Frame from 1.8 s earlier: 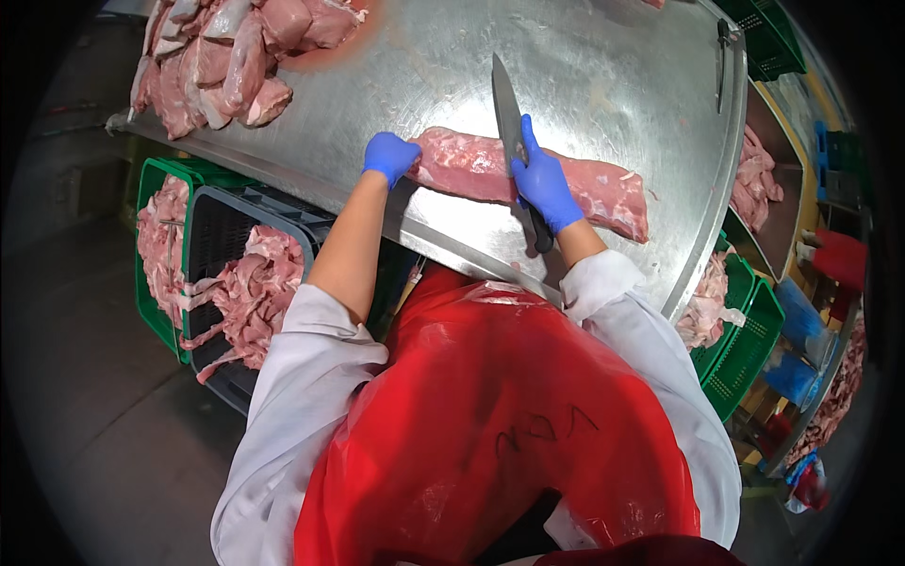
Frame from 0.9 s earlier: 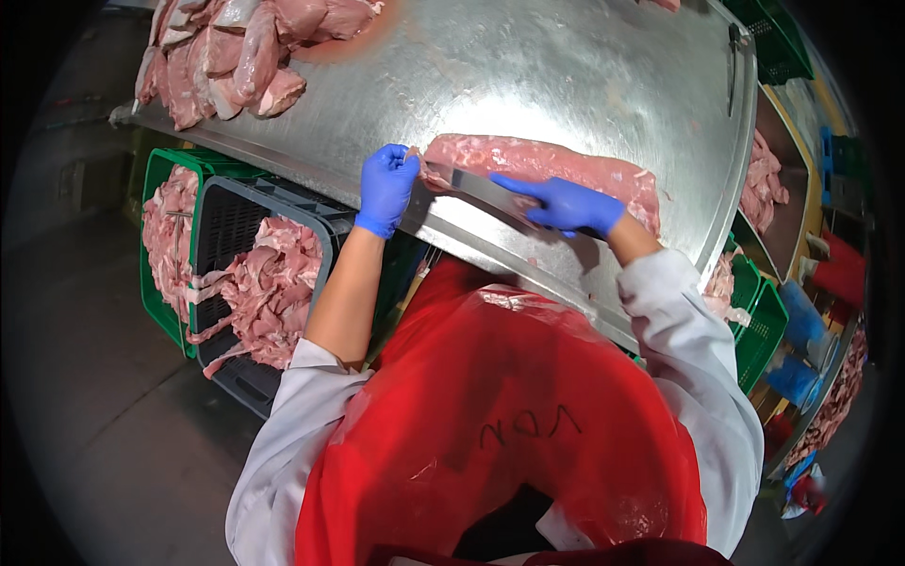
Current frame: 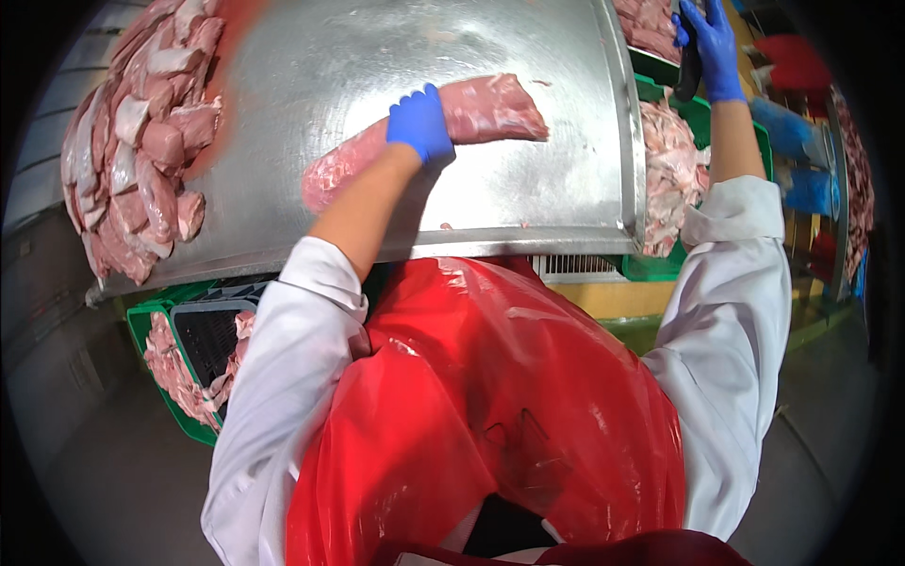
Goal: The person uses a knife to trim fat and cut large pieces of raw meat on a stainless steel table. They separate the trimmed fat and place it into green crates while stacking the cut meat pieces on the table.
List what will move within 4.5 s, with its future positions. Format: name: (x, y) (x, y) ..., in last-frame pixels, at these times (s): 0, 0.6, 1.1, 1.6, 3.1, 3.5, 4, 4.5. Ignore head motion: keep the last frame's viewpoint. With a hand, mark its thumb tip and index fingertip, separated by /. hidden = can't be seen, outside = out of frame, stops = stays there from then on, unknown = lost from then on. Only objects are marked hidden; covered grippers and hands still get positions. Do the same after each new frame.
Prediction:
large knife with black handle: (690, 35) (679, 169) (661, 185) (553, 123) (522, 158) (500, 175) (461, 143) (604, 178)
long pork loin: (424, 134) (436, 154) (416, 173) (431, 149) (429, 151) (426, 150) (426, 146) (415, 141)
left hand: (450, 145)/(428, 97) (423, 183)/(423, 174) (527, 153)/(519, 145) (476, 87)/(471, 91) (480, 62)/(476, 66) (488, 49)/(480, 54) (510, 39)/(501, 43) (402, 62)/(364, 57)
right hand: (684, 8)/outside (669, 185)/(692, 154) (650, 203)/(677, 174) (543, 136)/(556, 98) (522, 168)/(505, 119) (501, 192)/(492, 138) (459, 138)/(458, 92) (612, 199)/(606, 147)

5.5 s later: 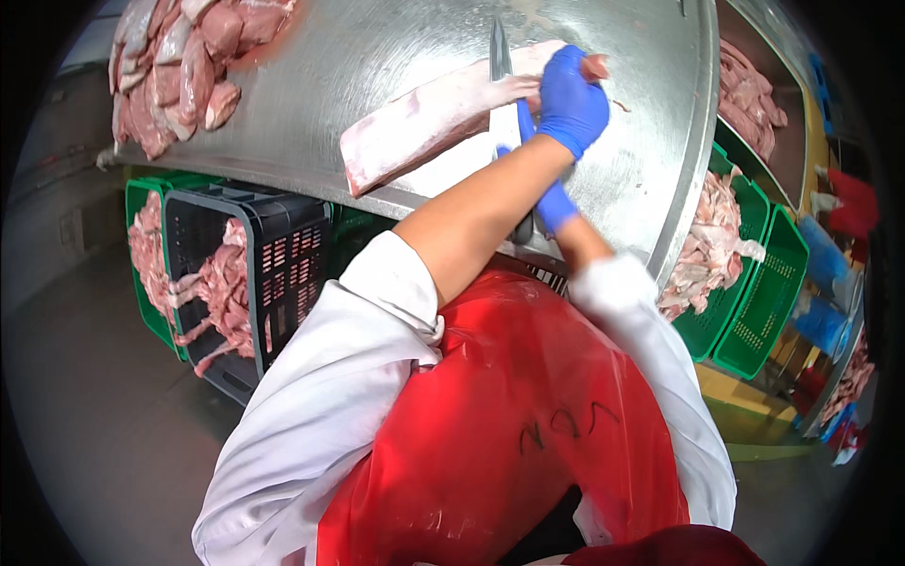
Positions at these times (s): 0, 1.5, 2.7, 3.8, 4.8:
large knife with black handle: (505, 127) (393, 137) (316, 152) (652, 273) (528, 52)
long pork loin: (460, 113) (383, 114) (314, 134) (414, 90) (418, 82)
wide strip of pork fat: (474, 96) (502, 63) (541, 37) (575, 125) (699, 180)
left hand: (601, 69)/(597, 71) (644, 114)/(646, 90) (790, 417)/(848, 414) (493, 96)/(485, 90) (390, 82)/(385, 71)
right hand: (488, 157)/(492, 142) (382, 147)/(403, 102) (303, 165)/(309, 129) (637, 295)/(670, 261) (519, 51)/(541, 25)

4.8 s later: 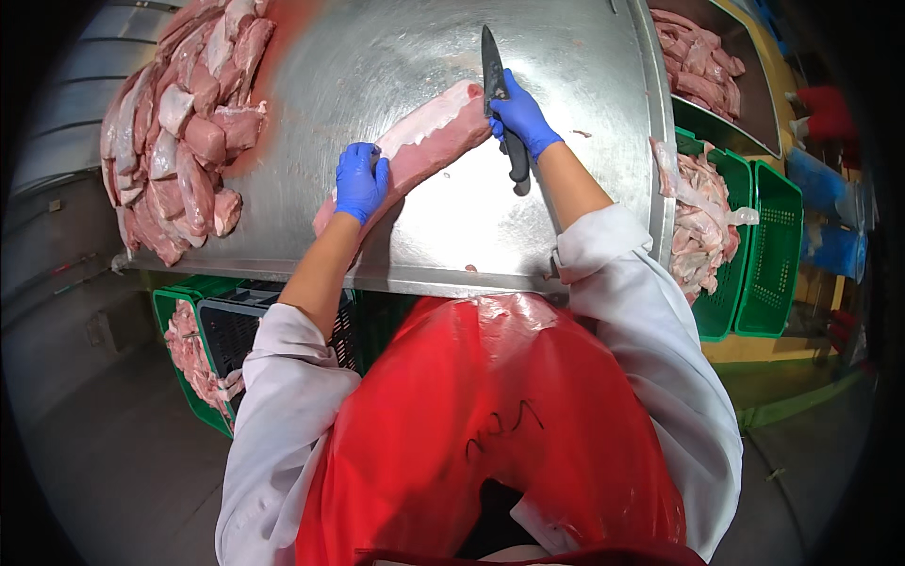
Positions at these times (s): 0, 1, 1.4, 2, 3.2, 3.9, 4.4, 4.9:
large knife with black handle: (501, 102) (591, 107) (490, 111) (483, 179) (429, 166) (395, 176) (363, 247) (375, 160)
long pork loin: (407, 153) (400, 162) (414, 159) (415, 158) (399, 165) (393, 166) stops
narrow strip of pork fat: hidden hidden hidden (437, 118) (398, 132) (383, 139) (330, 142) (807, 187)
left hand: (382, 158)/(375, 149) (505, 111)/(482, 101) (465, 103)/(461, 109) (452, 89)/(447, 91) (485, 55)/(482, 61) (479, 29)/(480, 30) outside outside
right hand: (491, 104)/(506, 71) (583, 117)/(606, 85) (486, 116)/(500, 78) (482, 188)/(485, 139) (426, 165)/(445, 119) (392, 191)/(404, 143) (368, 257)/(366, 205) (382, 183)/(383, 136)

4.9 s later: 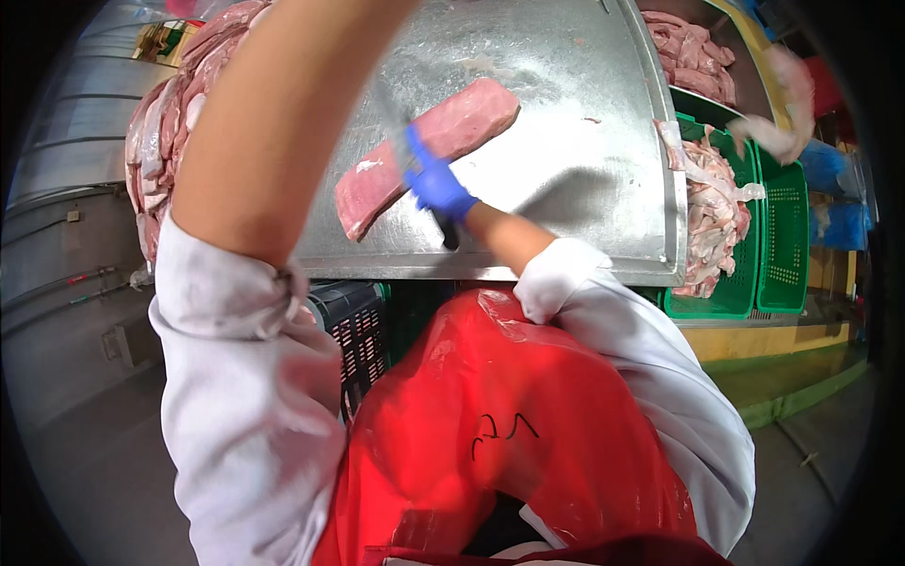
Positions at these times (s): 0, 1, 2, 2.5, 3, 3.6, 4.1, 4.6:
large knife with black handle: (407, 153) (521, 193) (686, 262) (722, 254) (717, 344) (649, 212) (607, 198) (608, 198)
long pork loin: (421, 149) (446, 148) (476, 123) (551, 147) (537, 169) hidden hidden hidden
long fat-covered pork loin: (221, 196) (221, 196) (221, 196) (221, 196) (221, 196) (221, 196) (235, 181) (237, 177)
wide strip of pork fat: (687, 160) (687, 160) (687, 160) (717, 166) (719, 190) stops
left hand: outside (438, 173)/(417, 160) (470, 129)/(453, 119) (513, 161)/(534, 119) (540, 144)/(542, 143) (341, 96)/(314, 92) (249, 177)/(259, 185) (258, 180)/(258, 187)
right hand: (414, 174)/(414, 131) (541, 205)/(512, 167) (681, 278)/(691, 250) (725, 252)/(725, 225) (707, 364)/(724, 337) (641, 233)/(653, 199) (607, 226)/(614, 184) (614, 239)/(617, 189)

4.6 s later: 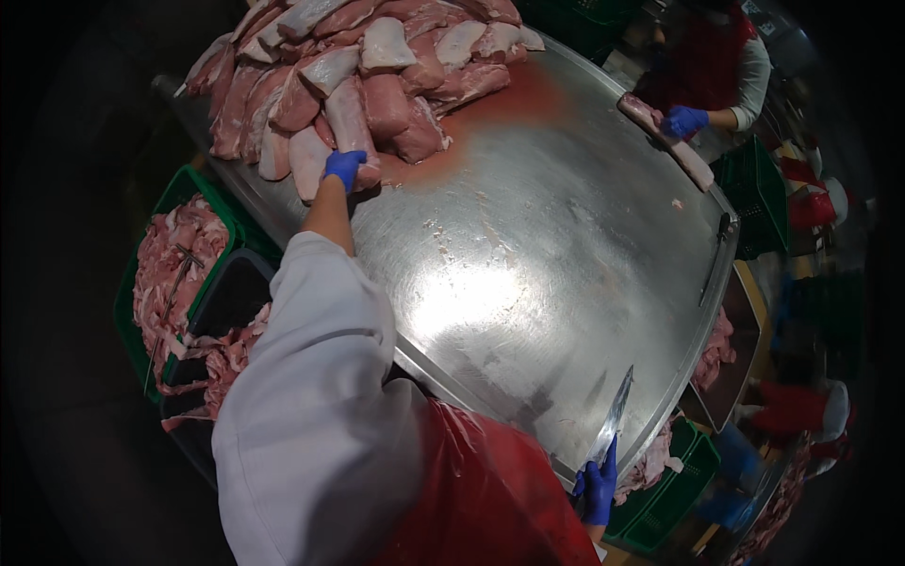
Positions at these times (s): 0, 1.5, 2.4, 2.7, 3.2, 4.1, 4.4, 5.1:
large knife with black handle: (605, 439) (601, 483) (601, 428) (606, 346) (583, 366) (537, 444) (596, 428) (529, 393)
long fat-covered pork loin: (351, 130) (564, 354) (586, 331) (597, 328) (603, 329) (597, 256) (589, 250) (553, 266)
left hand: (361, 153)/(351, 154) (570, 348)/(564, 291) (601, 303)/(600, 264) (576, 323)/(598, 293) (567, 346)/(584, 314) (586, 272)/(585, 236) (564, 264)/(569, 229) (508, 278)/(508, 252)
right hand: (589, 466)/(614, 436) (594, 485)/(612, 474) (600, 428)/(624, 408) (601, 352)/(622, 331) (581, 367)/(603, 342) (535, 462)/(561, 432) (581, 443)/(612, 422) (525, 413)/(544, 379)

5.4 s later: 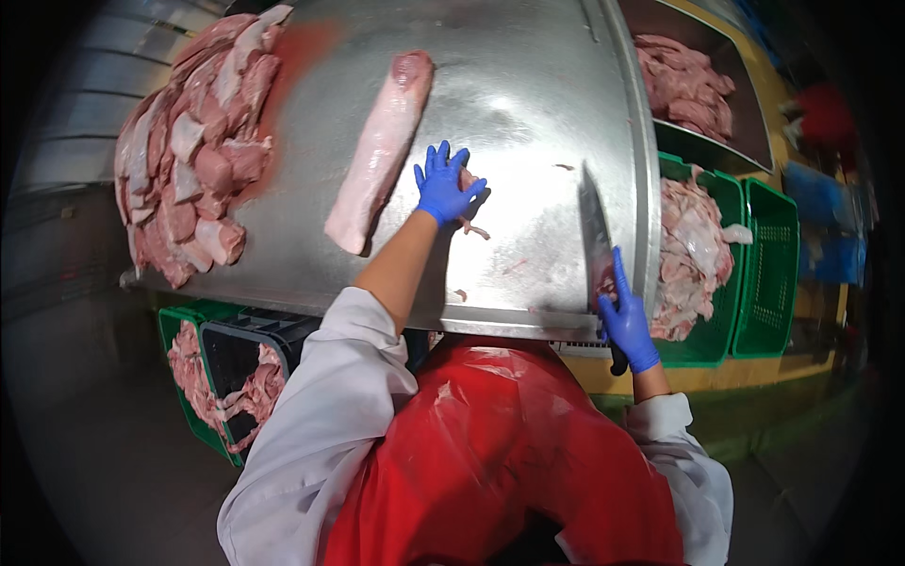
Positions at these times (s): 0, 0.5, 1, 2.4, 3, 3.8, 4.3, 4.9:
large knife with black handle: (601, 269) (642, 304) (578, 185) (616, 264) (513, 224) (480, 207) (451, 153) (417, 171)
long fat-covered pork loin: (380, 149) (380, 149) (380, 149) (424, 173) (414, 177) (420, 166) (402, 168) (387, 173)
thin strip of pink meat: (465, 195) (490, 289) (202, 388) hidden hidden hidden hidden hidden
left hand: (478, 184)/(456, 148) (515, 288)/(517, 276) (244, 327)/(240, 327) (506, 146)/(493, 131) (491, 137)/(477, 137) (452, 106)/(459, 97) (496, 110)/(488, 111) (496, 98)/(485, 97)
right hand: (605, 300)/(619, 254) (632, 326)/(661, 284) (583, 219)/(587, 168) (605, 291)/(635, 256) (512, 226)/(519, 177) (473, 204)/(475, 155) (448, 193)/(456, 169) (412, 188)/(419, 156)

